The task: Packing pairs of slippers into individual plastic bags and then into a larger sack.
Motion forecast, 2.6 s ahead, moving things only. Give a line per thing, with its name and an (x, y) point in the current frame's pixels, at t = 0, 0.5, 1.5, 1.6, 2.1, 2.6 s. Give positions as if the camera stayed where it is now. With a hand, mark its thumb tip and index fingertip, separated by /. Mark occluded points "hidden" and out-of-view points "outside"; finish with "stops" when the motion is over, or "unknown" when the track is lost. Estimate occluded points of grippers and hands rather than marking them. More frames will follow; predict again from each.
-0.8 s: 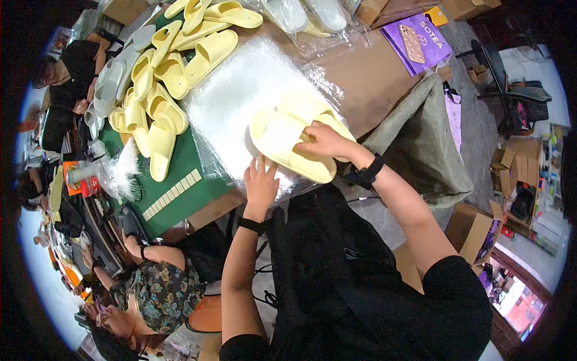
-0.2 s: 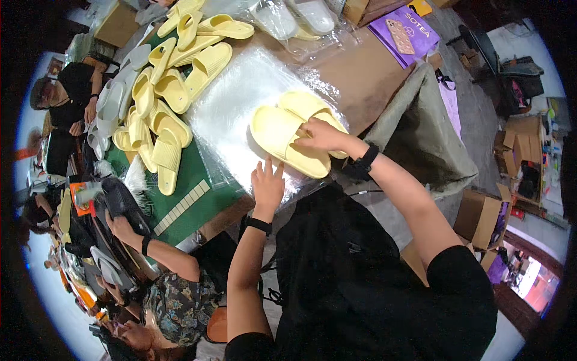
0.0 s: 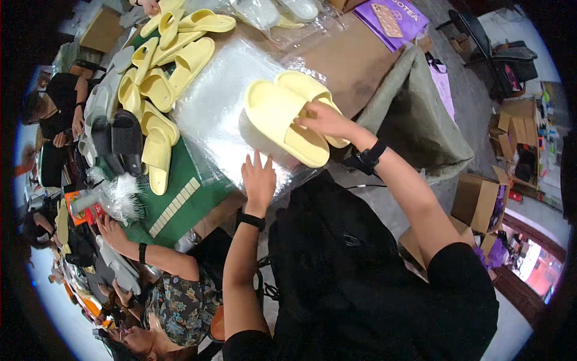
pair of yellow slippers: (296, 117) (323, 114) (328, 123) (321, 122) (324, 119) (332, 112)
left hand: (271, 172)/(269, 157) (267, 176)/(266, 156) (322, 203)/(321, 205) (324, 207)/(323, 208) (327, 218)/(324, 214) (318, 212)/(315, 209)
right hand: (296, 125)/(301, 118) (325, 116)/(324, 107) (327, 125)/(325, 116) (328, 124)/(326, 116) (326, 121)/(323, 113) (331, 112)/(327, 105)

